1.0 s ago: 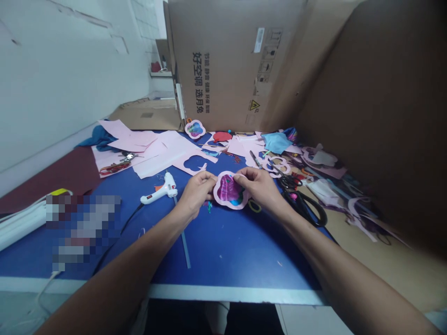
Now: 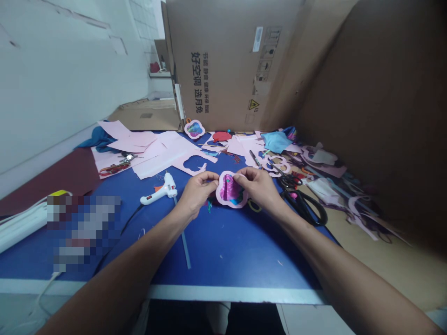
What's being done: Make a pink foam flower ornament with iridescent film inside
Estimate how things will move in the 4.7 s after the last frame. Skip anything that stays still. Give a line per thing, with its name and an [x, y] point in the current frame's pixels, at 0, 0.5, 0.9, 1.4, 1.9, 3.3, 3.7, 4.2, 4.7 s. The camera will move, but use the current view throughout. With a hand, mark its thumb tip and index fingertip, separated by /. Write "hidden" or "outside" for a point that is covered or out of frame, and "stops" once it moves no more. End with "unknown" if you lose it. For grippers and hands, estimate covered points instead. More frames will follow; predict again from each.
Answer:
pink foam flower with iridescent film: [230, 190] [230, 191] [231, 190] [230, 190] [229, 192] [227, 196] [225, 199] [225, 201] [224, 203]
pink foam flower outline ring: [231, 189] [231, 190] [231, 189] [231, 189] [230, 192] [227, 195] [226, 198] [225, 200] [224, 202]
left hand: [222, 182]/[220, 181] [223, 180]/[224, 185] [225, 181]/[222, 182] [222, 188]/[220, 177] [221, 186]/[222, 186] [228, 186]/[223, 187] stops
right hand: [234, 175]/[235, 181] [233, 176]/[234, 182] [234, 176]/[235, 182] [232, 176]/[234, 182] [231, 178]/[232, 184] [229, 180]/[230, 186] [227, 182]/[229, 188] [225, 184]/[228, 191] [224, 186]/[227, 192]

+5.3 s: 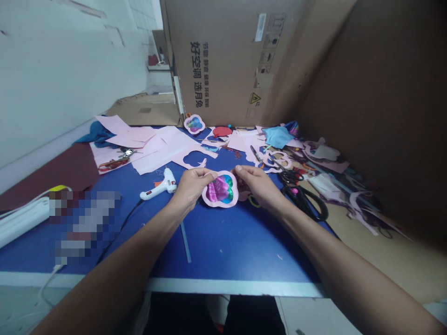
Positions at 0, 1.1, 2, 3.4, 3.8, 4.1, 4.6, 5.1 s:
pink foam flower with iridescent film: [220, 189] [220, 191] [224, 196] [225, 197] [228, 189] [228, 188] [227, 189] [225, 193]
left hand: [222, 173]/[218, 177] [222, 173]/[219, 178] [229, 178]/[224, 182] [230, 179]/[225, 183] [234, 183]/[227, 185] [231, 182]/[226, 184] [230, 181]/[225, 182] [231, 180]/[225, 180]
right hand: [232, 166]/[232, 180] [226, 175]/[231, 180] [224, 178]/[230, 184] [224, 179]/[228, 186] [229, 173]/[232, 179] [230, 171]/[233, 179] [229, 172]/[232, 179] [227, 176]/[230, 181]

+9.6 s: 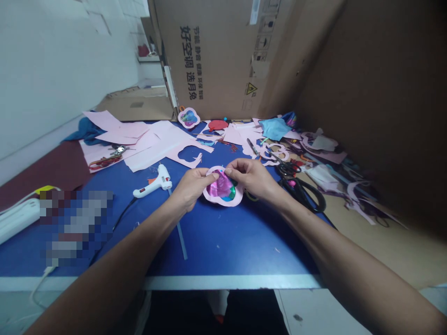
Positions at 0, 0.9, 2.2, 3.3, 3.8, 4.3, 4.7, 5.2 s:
pink foam flower with iridescent film: [223, 187] [222, 188] [222, 189] [218, 188] [209, 174] [210, 175] [219, 186] [221, 193]
pink foam flower outline ring: [223, 186] [223, 187] [223, 188] [218, 187] [209, 174] [210, 175] [219, 184] [221, 191]
left hand: [223, 176]/[221, 179] [223, 175]/[218, 178] [227, 179]/[218, 180] [219, 173]/[216, 177] [207, 161]/[203, 165] [208, 161]/[205, 166] [218, 169]/[214, 174] [222, 175]/[217, 180]

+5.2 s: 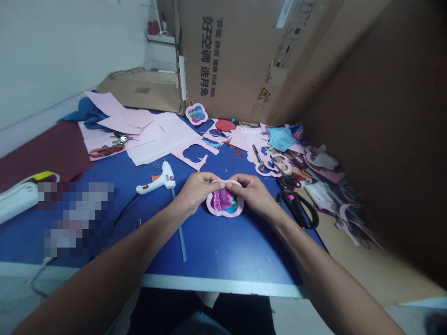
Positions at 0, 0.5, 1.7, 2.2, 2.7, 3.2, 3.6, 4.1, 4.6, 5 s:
pink foam flower with iridescent film: [225, 200] [226, 197] [234, 184] [236, 184] [228, 188] [227, 190] [224, 188] [216, 179] [223, 188] [227, 197]
pink foam flower outline ring: [225, 198] [227, 195] [234, 184] [235, 184] [229, 189] [228, 190] [226, 189] [261, 176] [275, 179] [275, 179]
left hand: [229, 184]/[222, 187] [231, 185]/[224, 187] [224, 180]/[219, 182] [222, 188]/[226, 185] [235, 189]/[228, 179] [234, 188]/[226, 187] [233, 187]/[223, 185] [220, 178]/[213, 180] [229, 187]/[221, 187] [233, 195]/[227, 195]
right hand: [225, 184]/[228, 190] [227, 181]/[228, 187] [238, 170]/[238, 178] [238, 170]/[238, 177] [231, 174]/[231, 182] [231, 175]/[229, 183] [229, 176]/[229, 179] [264, 159]/[263, 164] [231, 180]/[233, 162] [225, 185]/[226, 173]

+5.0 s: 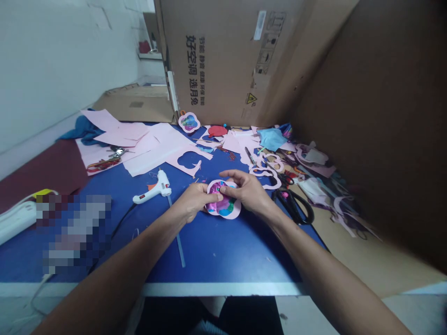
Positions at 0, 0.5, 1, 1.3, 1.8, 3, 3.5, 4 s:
pink foam flower with iridescent film: [222, 200] [221, 197] [220, 196] [222, 198] [224, 196] [228, 193] [231, 189] [234, 186]
left hand: [227, 198]/[222, 198] [225, 195]/[219, 196] [223, 195]/[220, 195] [223, 196]/[222, 196] [229, 196]/[221, 198] [224, 187]/[216, 193] [149, 194]/[149, 187] [144, 205]/[148, 200]
right hand: [219, 189]/[220, 177] [223, 181]/[222, 175] [218, 191]/[218, 179] [218, 191]/[218, 178] [220, 190]/[219, 177] [224, 186]/[225, 173] [228, 180]/[230, 169] [232, 178]/[234, 165]

